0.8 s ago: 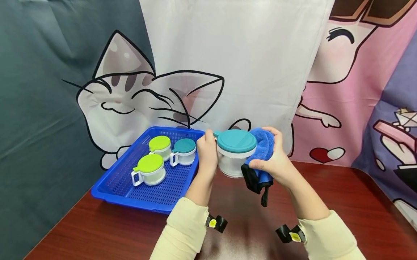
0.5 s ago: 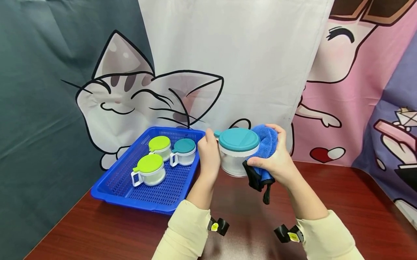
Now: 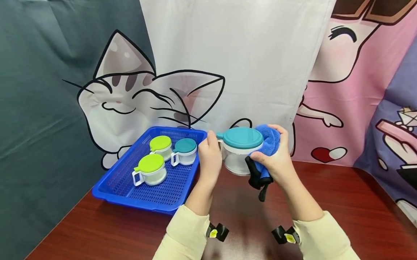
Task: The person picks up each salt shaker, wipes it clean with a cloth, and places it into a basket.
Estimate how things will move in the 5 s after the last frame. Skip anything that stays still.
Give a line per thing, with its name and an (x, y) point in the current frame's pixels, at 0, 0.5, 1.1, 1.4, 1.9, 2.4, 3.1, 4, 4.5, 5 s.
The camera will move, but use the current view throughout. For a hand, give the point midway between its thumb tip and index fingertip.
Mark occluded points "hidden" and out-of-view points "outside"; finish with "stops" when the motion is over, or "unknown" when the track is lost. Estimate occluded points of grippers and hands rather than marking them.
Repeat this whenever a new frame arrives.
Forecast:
clear salt jar with teal lid: (241, 150) (237, 160) (239, 169) (244, 174) (247, 174) (243, 157) (233, 133) (176, 148) (177, 163) (179, 169)
blue cloth with black trim: (265, 155) (268, 162) (268, 165) (271, 168) (275, 169) (265, 165) (274, 160) (302, 160) (307, 160) (310, 161)
left hand: (213, 141) (212, 142) (219, 145) (226, 147) (229, 146) (217, 140) (204, 125) (158, 151) (163, 168) (166, 173)
right hand: (260, 138) (258, 145) (260, 141) (255, 139) (256, 140) (267, 137) (284, 136) (316, 134) (323, 134) (326, 135)

